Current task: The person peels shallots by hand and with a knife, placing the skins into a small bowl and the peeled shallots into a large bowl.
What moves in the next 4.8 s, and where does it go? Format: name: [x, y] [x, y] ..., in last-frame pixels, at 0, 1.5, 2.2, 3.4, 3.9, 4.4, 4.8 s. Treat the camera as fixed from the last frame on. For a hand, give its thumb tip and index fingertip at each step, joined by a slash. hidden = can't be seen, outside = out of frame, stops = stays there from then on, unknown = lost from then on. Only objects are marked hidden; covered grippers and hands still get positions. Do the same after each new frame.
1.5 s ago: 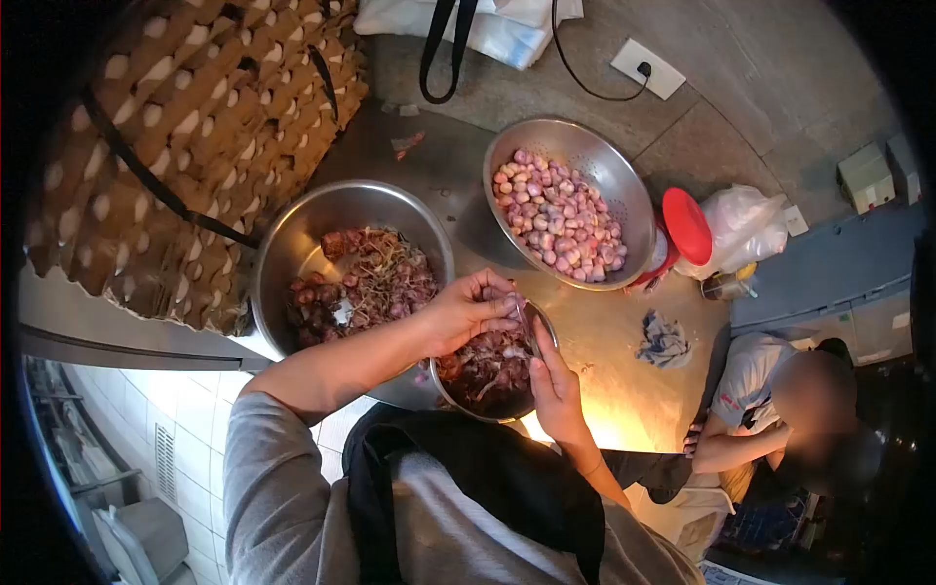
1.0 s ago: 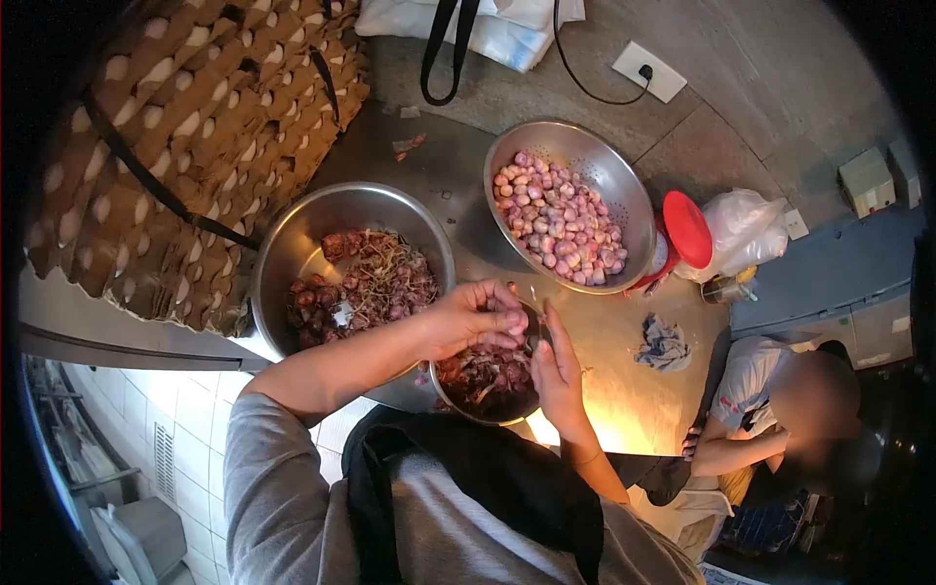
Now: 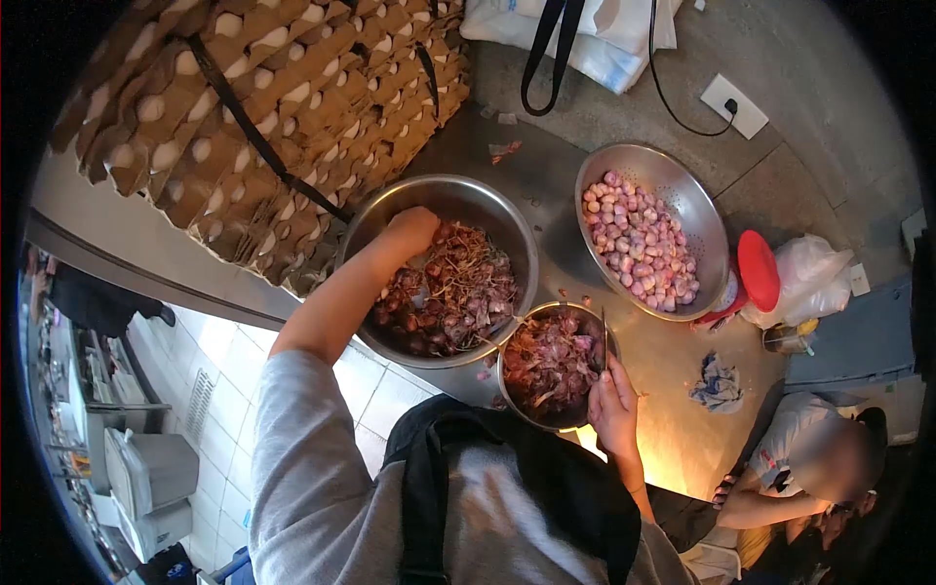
small purple shallot: hidden [472, 242] [601, 324] [592, 328] [591, 331] [588, 350] [598, 351]
left hand: [420, 242]/[425, 232] [473, 263]/[482, 242] [592, 321]/[597, 311] [591, 331]/[599, 311] [579, 327]/[589, 318] [589, 352]/[595, 338] [596, 355]/[604, 327]

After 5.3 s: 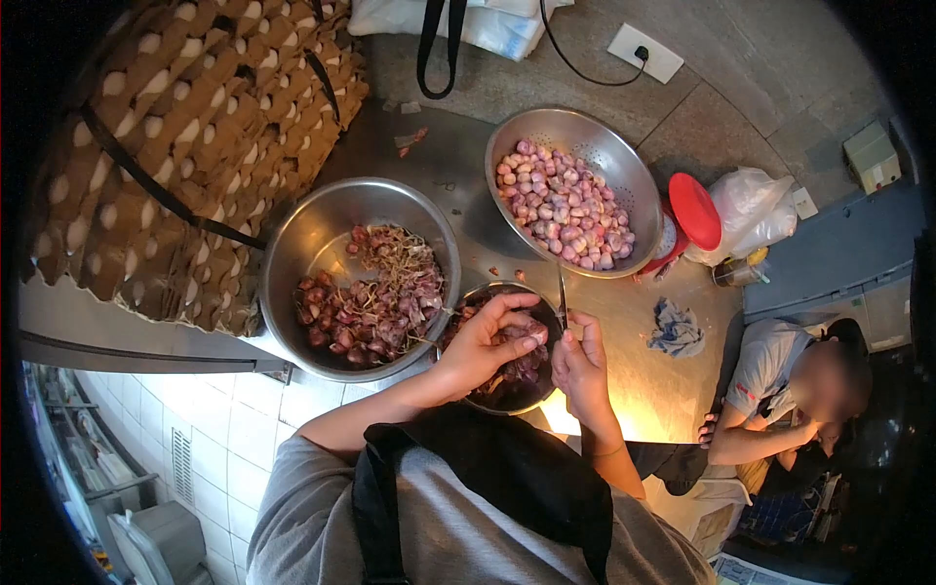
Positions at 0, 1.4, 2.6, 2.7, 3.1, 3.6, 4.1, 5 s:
small paring knife: [563, 303] [546, 326] [541, 324] [545, 324] [555, 317] [563, 313] [549, 327] [546, 325]
small purple shallot: [537, 335] [528, 322] stops
left hand: [534, 342]/[539, 311] [529, 335]/[509, 296] [524, 327]/[508, 299] [524, 330]/[512, 303] [522, 321]/[522, 302] [528, 333]/[528, 313] [519, 317]/[522, 304] [522, 325]/[521, 305]
right hand: [566, 333]/[565, 311] [551, 359]/[550, 326] [547, 358]/[543, 326] [552, 354]/[548, 321] [562, 349]/[554, 317] [569, 346]/[562, 316] [551, 361]/[551, 324] [551, 353]/[544, 322]

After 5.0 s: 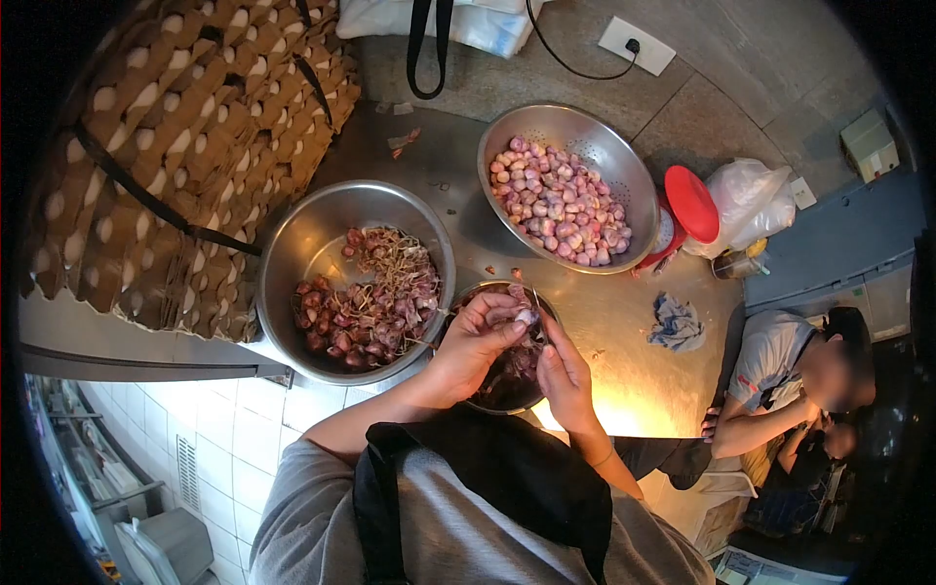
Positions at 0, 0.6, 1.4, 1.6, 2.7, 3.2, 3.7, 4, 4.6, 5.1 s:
reddish shallot: hidden hidden hidden hidden hidden hidden hidden [386, 244] [505, 299] [518, 304]
left hand: [517, 324]/[515, 304] [519, 321]/[518, 307] [518, 315]/[522, 297] [519, 319]/[523, 304] [525, 321]/[528, 301] [598, 199]/[566, 155] [370, 258]/[375, 243] [383, 264]/[386, 246] [503, 306]/[522, 286] [516, 308]/[512, 294]
right hand: [547, 351]/[539, 320] [551, 354]/[547, 317] [554, 350]/[558, 313] [538, 354]/[547, 312] [559, 341]/[559, 308] [556, 345]/[557, 315] [557, 343]/[552, 315] [556, 343]/[554, 317] [553, 352]/[551, 313] [536, 354]/[535, 316]

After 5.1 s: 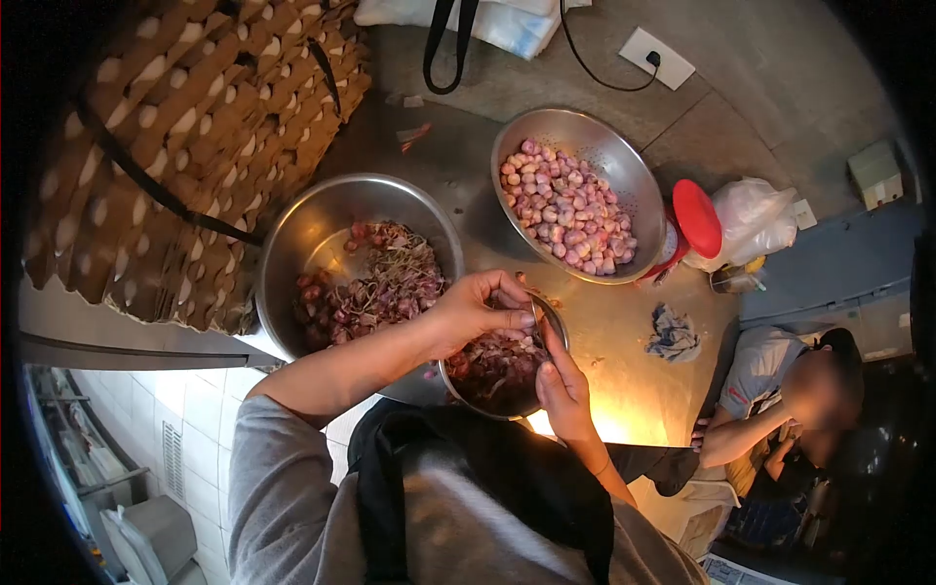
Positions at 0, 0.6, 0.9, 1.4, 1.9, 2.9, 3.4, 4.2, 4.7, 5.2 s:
small paring knife: [540, 331] [536, 319] [550, 310] [551, 310] [554, 322] [538, 301] [551, 287] [542, 306] [565, 311] [541, 318]
reddish shallot: [531, 313] [528, 332] [532, 332] [537, 325] [534, 308] [535, 309] [539, 309] [534, 329] [536, 314] [533, 311]
left hand: [528, 317]/[525, 302] [526, 342]/[518, 295] [532, 340]/[531, 296] [534, 331]/[537, 305] [526, 304]/[535, 292] [528, 313]/[531, 286] [530, 315]/[535, 294] [536, 335]/[539, 320] [532, 321]/[544, 301] [529, 315]/[532, 290]
right hand: [546, 363]/[545, 325] [540, 347]/[537, 335] [560, 339]/[552, 341] [561, 337]/[553, 339] [563, 353]/[558, 320] [539, 324]/[540, 308] [556, 319]/[552, 311] [549, 337]/[544, 328] [574, 340]/[572, 308] [547, 343]/[551, 310]

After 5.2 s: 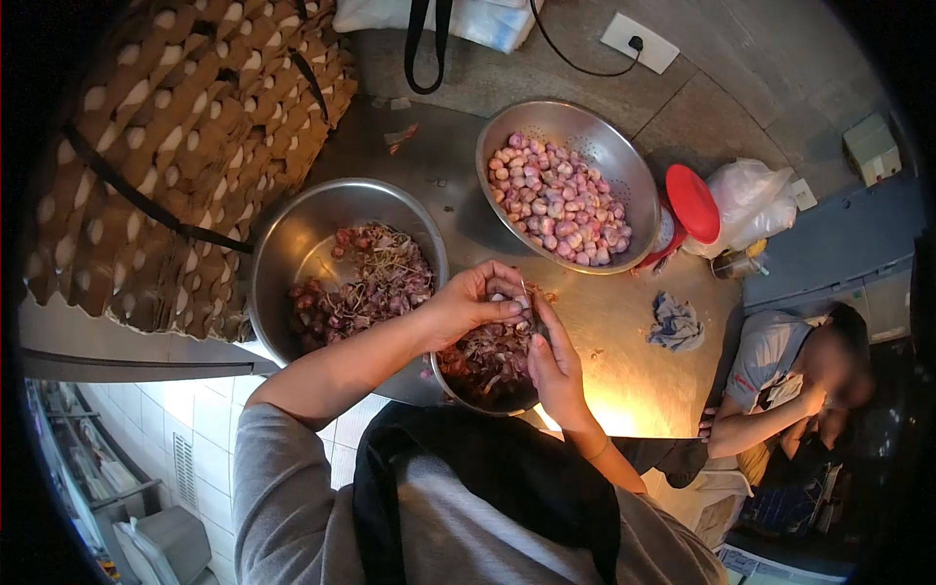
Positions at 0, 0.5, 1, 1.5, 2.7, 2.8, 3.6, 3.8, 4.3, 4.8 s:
small paring knife: [529, 312] [527, 315] [551, 318] [537, 311] [533, 313] [526, 313] [549, 313] [545, 319] [547, 318] [549, 304]
reddish shallot: [521, 304] [520, 303] [521, 301] [525, 304] [520, 293] [515, 292] [556, 179] hidden hidden hidden
small purple shallot: hidden hidden [496, 298] [497, 299] hidden hidden hidden hidden [506, 281] [520, 310]
left hand: [517, 309]/[519, 284] [519, 314]/[520, 286] [517, 310]/[521, 286] [518, 317]/[522, 285] [512, 285]/[525, 289] [513, 287]/[524, 290] [548, 167]/[550, 165] [554, 188]/[560, 168] [519, 291]/[517, 265] [524, 321]/[532, 289]
right hand: [536, 337]/[540, 302] [532, 341]/[538, 304] [549, 340]/[551, 309] [541, 336]/[538, 308] [537, 341]/[537, 306] [530, 339]/[534, 303] [554, 351]/[554, 317] [550, 357]/[551, 323] [545, 346]/[549, 310] [554, 332]/[548, 307]

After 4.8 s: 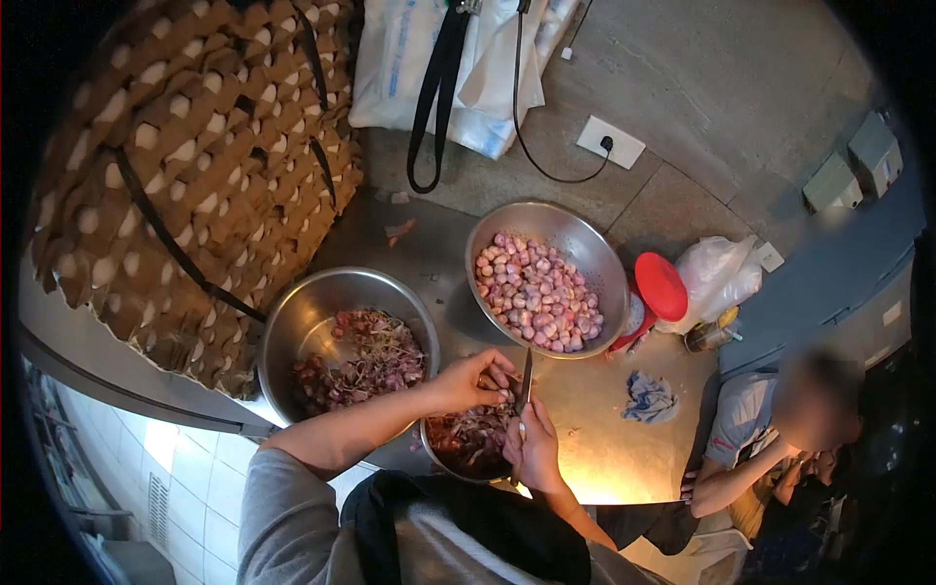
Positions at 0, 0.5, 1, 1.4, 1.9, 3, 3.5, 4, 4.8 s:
left hand: [504, 399]/[511, 373] [507, 393]/[509, 365] [506, 390]/[507, 363] [506, 393]/[508, 363] [506, 389]/[510, 361] [507, 386]/[512, 366] [506, 385]/[512, 363] [506, 378]/[507, 370] [505, 394]/[509, 387]

